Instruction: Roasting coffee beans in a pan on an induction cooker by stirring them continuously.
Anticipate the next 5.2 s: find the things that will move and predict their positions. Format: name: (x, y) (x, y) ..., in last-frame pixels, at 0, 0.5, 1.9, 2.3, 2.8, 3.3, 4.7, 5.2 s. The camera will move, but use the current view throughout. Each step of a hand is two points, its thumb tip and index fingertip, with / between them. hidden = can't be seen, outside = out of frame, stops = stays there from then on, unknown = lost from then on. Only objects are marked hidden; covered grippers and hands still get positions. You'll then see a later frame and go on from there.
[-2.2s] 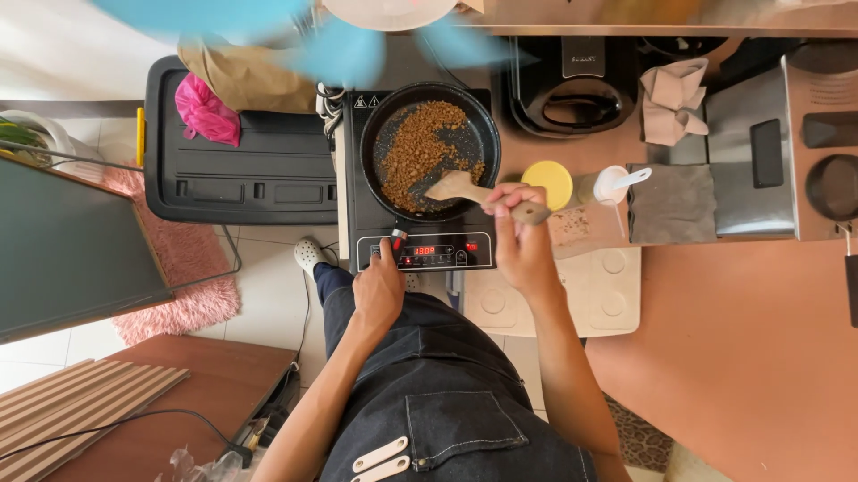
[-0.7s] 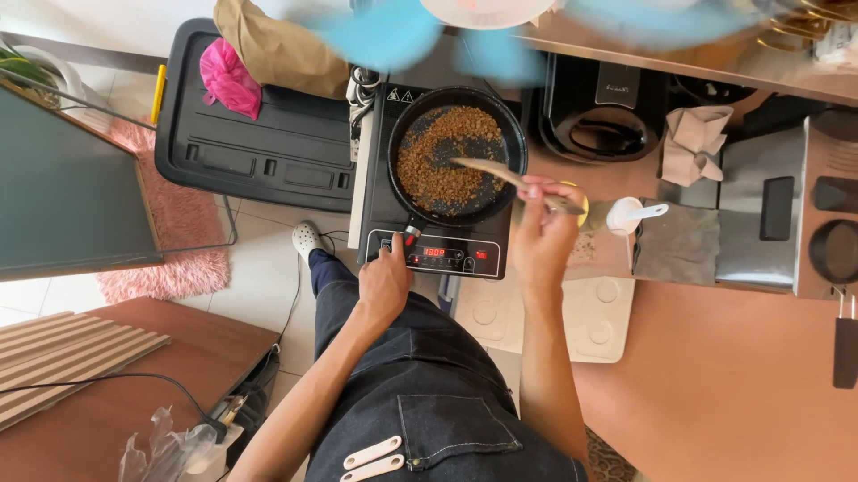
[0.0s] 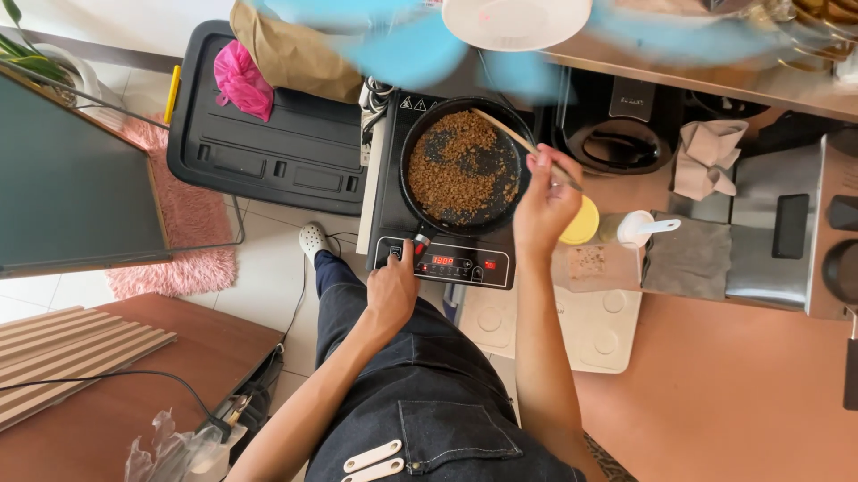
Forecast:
wooden spatula: (523, 143) (527, 212) (519, 207) (537, 187) (538, 149) (516, 210) (532, 183) (499, 212)
brown coffee beans: (452, 169) (463, 169) (461, 163) (457, 166) (453, 173) (469, 165) (467, 172) (472, 164)
right hand: (548, 155)/(539, 157) (544, 213)/(550, 212) (517, 220)/(523, 219) (551, 199)/(554, 197) (552, 158)/(551, 156) (540, 225)/(547, 223) (552, 207)/(561, 209) (512, 238)/(520, 237)

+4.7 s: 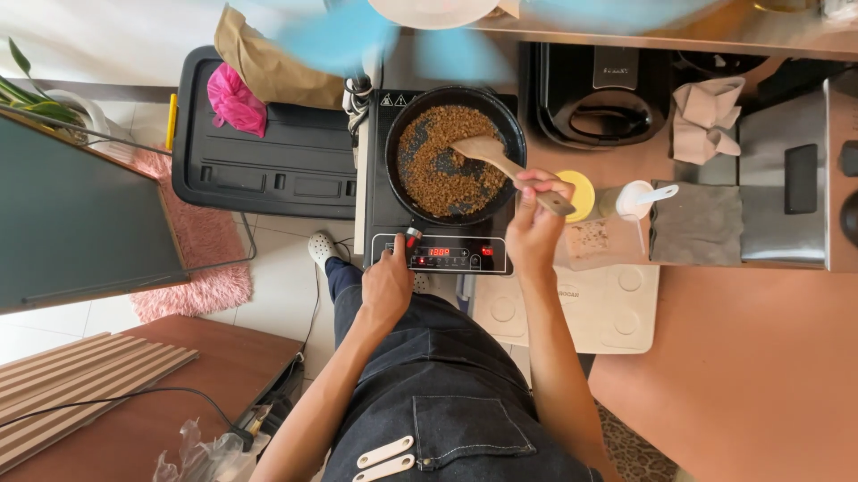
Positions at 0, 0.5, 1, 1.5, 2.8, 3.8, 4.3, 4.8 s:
wooden spatula: (509, 167) (477, 199) (502, 195) (504, 213) (459, 152) (462, 139) (509, 138) (495, 195)
brown coffee beans: (444, 163) (445, 154) (433, 151) (435, 150) (418, 165) (441, 179) (453, 177) (440, 184)
right hand: (532, 188)/(540, 190) (492, 224)/(500, 222) (506, 204)/(513, 206) (522, 214)/(532, 212) (459, 167)/(471, 165) (475, 157)/(482, 153) (520, 149)/(525, 147) (495, 220)/(507, 214)

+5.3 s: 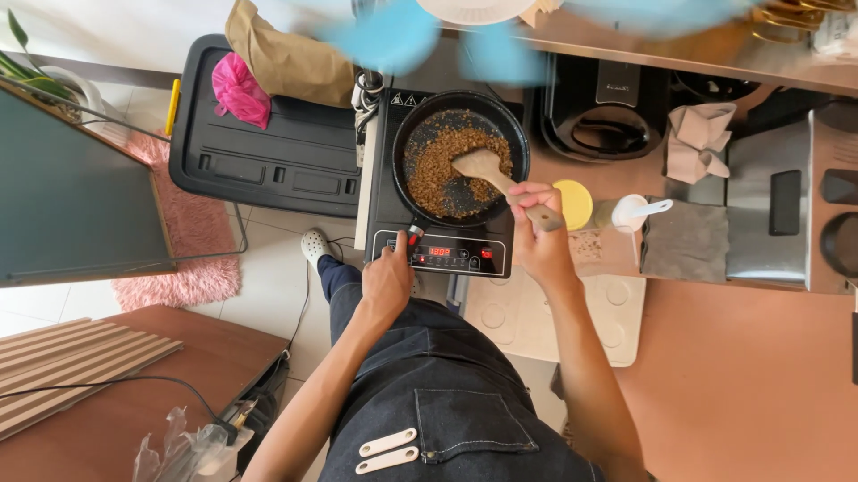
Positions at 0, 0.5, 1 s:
wooden spatula: (504, 183) (514, 193) (482, 208)
right hand: (520, 202)/(528, 200) (535, 202)/(542, 199) (486, 213)/(495, 210)

